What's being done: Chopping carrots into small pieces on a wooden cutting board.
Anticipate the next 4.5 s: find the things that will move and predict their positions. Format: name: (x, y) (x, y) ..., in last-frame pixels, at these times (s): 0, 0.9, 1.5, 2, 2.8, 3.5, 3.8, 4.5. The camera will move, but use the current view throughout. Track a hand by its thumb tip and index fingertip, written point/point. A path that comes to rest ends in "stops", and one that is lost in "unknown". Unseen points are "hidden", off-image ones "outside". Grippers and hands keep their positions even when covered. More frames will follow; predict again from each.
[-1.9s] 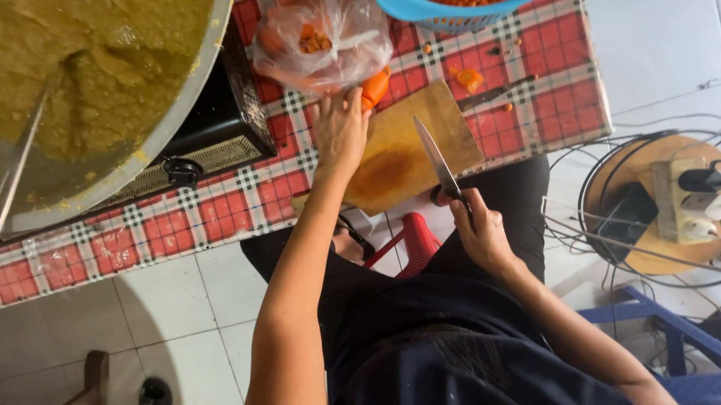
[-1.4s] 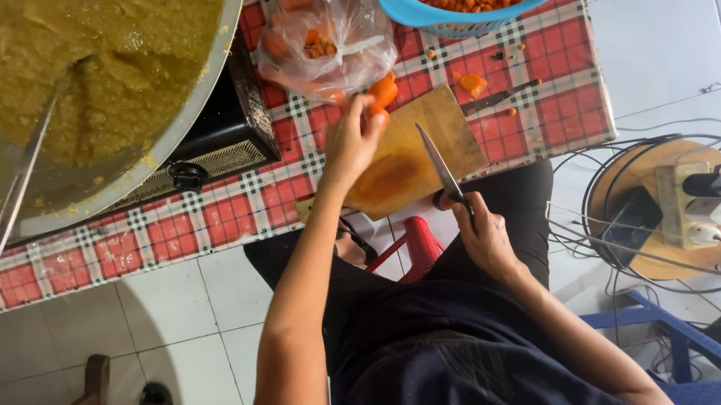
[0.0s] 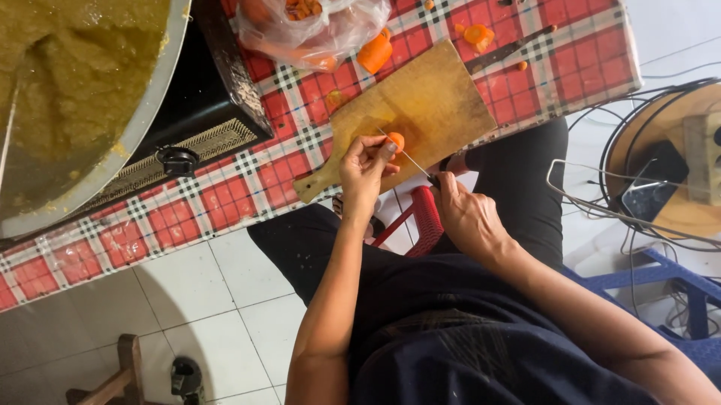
kitchen knife with black handle: (419, 166) (416, 165) (415, 162) (416, 160) (412, 158) stops
right hand: (434, 192)/(439, 180) (423, 188)/(439, 191) (426, 189)/(440, 193) (427, 187)/(438, 190) (435, 181)/(432, 182) (439, 178)/(433, 177) (431, 176)/(431, 173) (424, 185)/(438, 187)

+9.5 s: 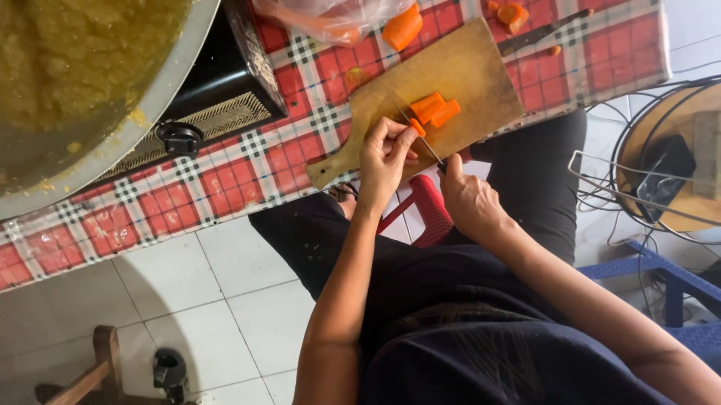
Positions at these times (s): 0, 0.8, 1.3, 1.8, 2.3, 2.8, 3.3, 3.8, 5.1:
kitchen knife with black handle: (427, 145) (445, 153) (466, 116) (466, 127) (461, 130) (458, 130) (449, 121) (486, 125) (469, 128)
carrot piece: (416, 128) (421, 119) (436, 117) (436, 115) (441, 116) (441, 115) (439, 112) (431, 107) (438, 117)
flat carrot slice: (446, 114) (446, 114) (472, 97) (473, 89) stops
stacked carrot slices: (427, 107) (427, 107) (458, 74) (459, 66) stops
left hand: (415, 131)/(411, 132) (438, 123)/(418, 116) (455, 98)/(432, 113) (444, 137)/(428, 118) (446, 134)/(433, 126) (443, 129)/(436, 136) (447, 125)/(437, 119) (447, 121)/(443, 105) (438, 129)/(426, 115)
right hand: (440, 178)/(453, 177) (459, 185)/(473, 177) (483, 155)/(495, 154) (484, 169)/(492, 156) (484, 167)/(496, 164) (482, 164)/(494, 160) (465, 157)/(482, 154) (498, 169)/(510, 172) (489, 171)/(500, 169)

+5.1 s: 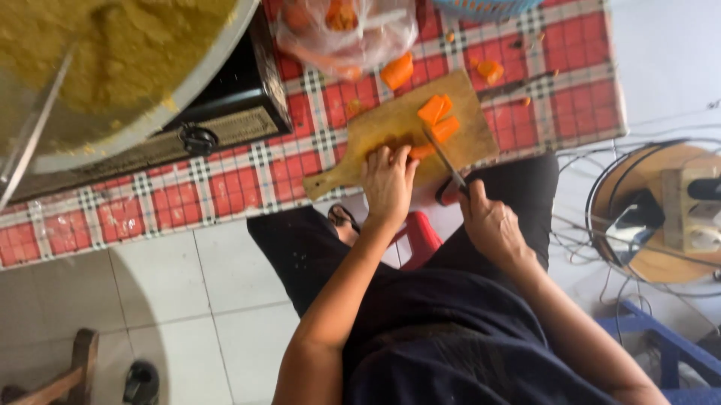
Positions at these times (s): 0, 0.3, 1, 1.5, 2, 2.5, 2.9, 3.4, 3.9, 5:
kitchen knife with black handle: (446, 163) (448, 155) (444, 153) (445, 155) (441, 149) (439, 147) (440, 150) (445, 161) (441, 164) (437, 163)
carrot piece: (419, 152) (423, 147) (420, 145) (424, 148) (424, 146) (429, 148) stops
left hand: (419, 162)/(409, 149) (420, 159)/(410, 147) (421, 154)/(412, 142) (423, 161)/(416, 148) (426, 156)/(415, 154) (429, 156)/(423, 153) (429, 158)/(420, 155) (431, 155)/(421, 151) (429, 157)/(418, 154) (427, 160)/(415, 152)
right hand: (462, 201)/(473, 201) (463, 197)/(473, 198) (460, 194)/(470, 195) (454, 182)/(465, 183) (454, 181)/(465, 179) (454, 183)/(463, 182) (458, 188)/(465, 188) (462, 190)/(464, 190) (450, 190)/(464, 196) (452, 194)/(465, 195)

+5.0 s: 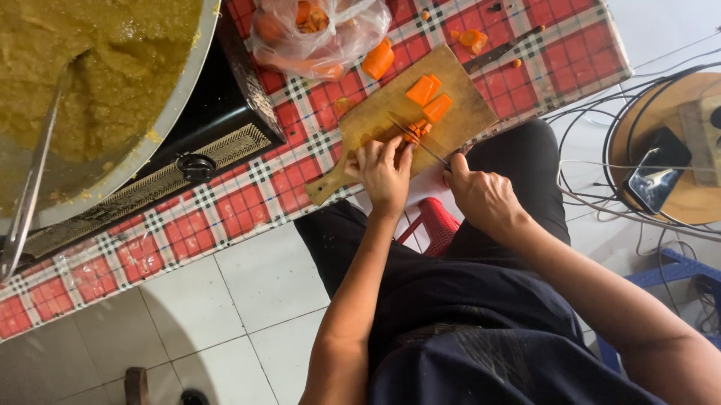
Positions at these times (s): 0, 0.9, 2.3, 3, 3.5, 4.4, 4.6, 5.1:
kitchen knife with black handle: (426, 147) (447, 136) (454, 99) (493, 41) (470, 165) (440, 156) (439, 154) (434, 153)
carrot piece: (417, 132) (418, 127) (421, 45) hidden hidden hidden hidden hidden
left hand: (416, 146)/(402, 140) (420, 148)/(413, 118) (439, 50)/(428, 40) (421, 55)/(415, 35) (436, 130)/(409, 107) (420, 117)/(409, 102) (420, 117)/(415, 106) (418, 134)/(406, 120)
right hand: (446, 177)/(460, 176) (462, 172)/(475, 175) (463, 146)/(468, 135) (489, 97)/(506, 80) (474, 203)/(487, 208) (444, 186)/(447, 203) (444, 185)/(445, 202) (443, 185)/(452, 200)

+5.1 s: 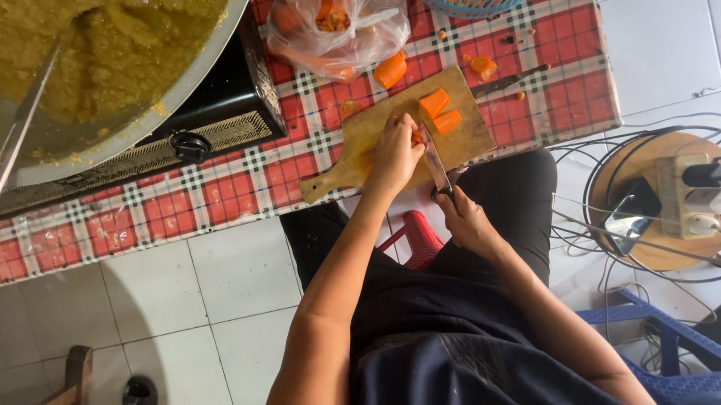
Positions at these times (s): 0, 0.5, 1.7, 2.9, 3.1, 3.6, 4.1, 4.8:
kitchen knife with black handle: (436, 166) (434, 173) (435, 167) (469, 179) (471, 173) (474, 169) stops
left hand: (422, 147)/(413, 132) (418, 140)/(406, 126) (417, 137)/(412, 131) (416, 139)/(415, 122) (410, 138)/(412, 125) (408, 134)/(413, 127) (410, 138)/(418, 135) (417, 141)/(419, 137)
right hand: (440, 197)/(447, 213) (436, 203)/(439, 216) (439, 199)/(440, 208) (467, 211)/(467, 223) (469, 208)/(466, 221) (470, 202)/(466, 216) (473, 206)/(468, 216) (474, 203)/(472, 213)

